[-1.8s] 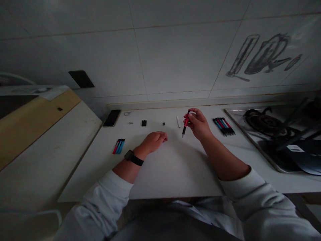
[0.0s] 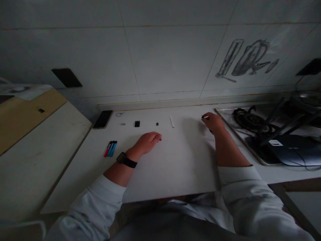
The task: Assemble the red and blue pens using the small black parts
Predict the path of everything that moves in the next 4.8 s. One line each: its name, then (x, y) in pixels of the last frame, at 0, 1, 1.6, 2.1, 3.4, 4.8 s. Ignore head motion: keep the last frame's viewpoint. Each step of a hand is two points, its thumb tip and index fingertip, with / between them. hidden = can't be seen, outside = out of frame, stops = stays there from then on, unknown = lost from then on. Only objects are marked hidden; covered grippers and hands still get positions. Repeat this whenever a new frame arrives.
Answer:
red pen with black grip: (205, 118) hidden hidden (218, 124) stops
blue pen barrel: (113, 149) (113, 149) (113, 149) (113, 149) (112, 151) (160, 137)
left hand: (160, 136)/(161, 142) (161, 136)/(161, 142) (161, 137)/(161, 142) (161, 139)/(160, 142) (117, 147)/(113, 148) (161, 136)/(163, 137)
right hand: (203, 119)/(203, 117) (208, 120)/(207, 119) (210, 119)/(210, 117) (182, 119)/(179, 119) (166, 139)/(164, 139) (165, 136)/(161, 136)

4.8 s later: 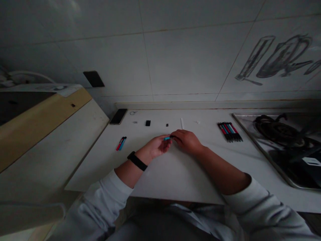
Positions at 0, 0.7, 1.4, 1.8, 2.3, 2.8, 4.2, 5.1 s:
blue pen barrel: (169, 138) (170, 132) (171, 134) (171, 134) (171, 133) (172, 135) (175, 133) (172, 133)
small white plastic pen part: hidden hidden (206, 122) (198, 122) (178, 130) (176, 132) hidden hidden
right hand: (173, 138)/(170, 137) (194, 121)/(193, 117) (204, 121)/(203, 121) (199, 116)/(199, 116) (178, 131)/(177, 130) (177, 132)/(175, 132) (180, 130)/(179, 128) (190, 128)/(186, 124)

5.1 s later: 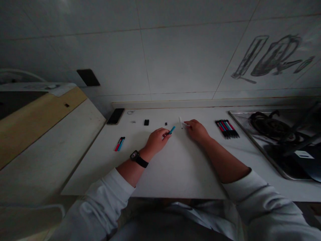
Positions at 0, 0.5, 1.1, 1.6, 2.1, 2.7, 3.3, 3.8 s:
blue pen barrel: (171, 131) (171, 131) (174, 132) (178, 141) (179, 140) (179, 144) stops
black pen grip section: (148, 123) (148, 123) (148, 123) (148, 123) (148, 123) (148, 123) (150, 122) (163, 125)
left hand: (170, 136)/(170, 136) (170, 136)/(171, 135) (171, 138)/(172, 134) (135, 124)/(134, 117) (136, 126)/(137, 123) unknown
right hand: (188, 126)/(184, 122) (186, 127)/(183, 125) (175, 133)/(172, 132) (178, 142)/(176, 142) (175, 144)/(174, 138) (160, 129)/(157, 123) (153, 123)/(151, 123) (165, 126)/(162, 125)

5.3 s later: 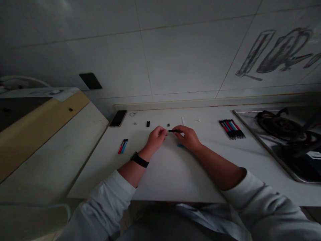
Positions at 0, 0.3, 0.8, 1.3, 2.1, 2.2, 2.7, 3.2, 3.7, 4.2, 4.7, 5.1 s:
black pen grip section: (174, 131) (173, 131) (173, 130) (173, 130) (173, 131) (173, 131) (170, 135) (165, 126) (165, 125) (165, 126) (166, 127) (169, 129)
right hand: (175, 133)/(172, 131) (175, 133)/(172, 132) (175, 133)/(174, 131) (175, 132)/(175, 130) (175, 133)/(174, 133) (175, 133)/(174, 133) (175, 135)/(172, 132) (176, 127)/(171, 123) (176, 126)/(170, 125) (178, 125)/(175, 123) (179, 125)/(178, 126) (178, 123)/(176, 123)

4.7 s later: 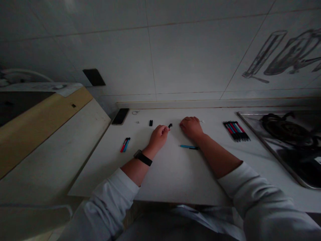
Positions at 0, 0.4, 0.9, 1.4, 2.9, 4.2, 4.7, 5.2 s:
black pen grip section: (170, 127) (173, 129) (175, 132) (176, 131) (173, 132) (172, 130) (174, 131) (175, 134)
thin white ink refill: hidden hidden hidden hidden (189, 126) (184, 128) (181, 130) (180, 133)
left hand: (167, 128)/(169, 131) (171, 132)/(171, 131) (174, 134)/(175, 133) (175, 134)/(175, 133) (174, 135)/(175, 133) (171, 133)/(173, 131) (172, 134)/(174, 132) (175, 136)/(177, 134)
right hand: (183, 125)/(181, 126) (182, 123)/(179, 123) (182, 127)/(184, 127) (180, 129)/(180, 129) (193, 130)/(189, 130) (187, 129)/(184, 129) (186, 129)/(182, 130) (183, 136)/(175, 130)

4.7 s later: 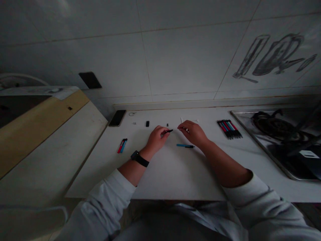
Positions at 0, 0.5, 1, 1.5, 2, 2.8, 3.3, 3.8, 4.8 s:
blue pen barrel: (185, 146) (185, 146) (185, 146) (185, 134) (185, 124) (179, 132) stops
right hand: (180, 129)/(178, 130) (178, 135)/(170, 130) (185, 124)/(184, 116) (180, 143)/(179, 142) (182, 126)/(181, 125) (177, 133)/(175, 133) stops

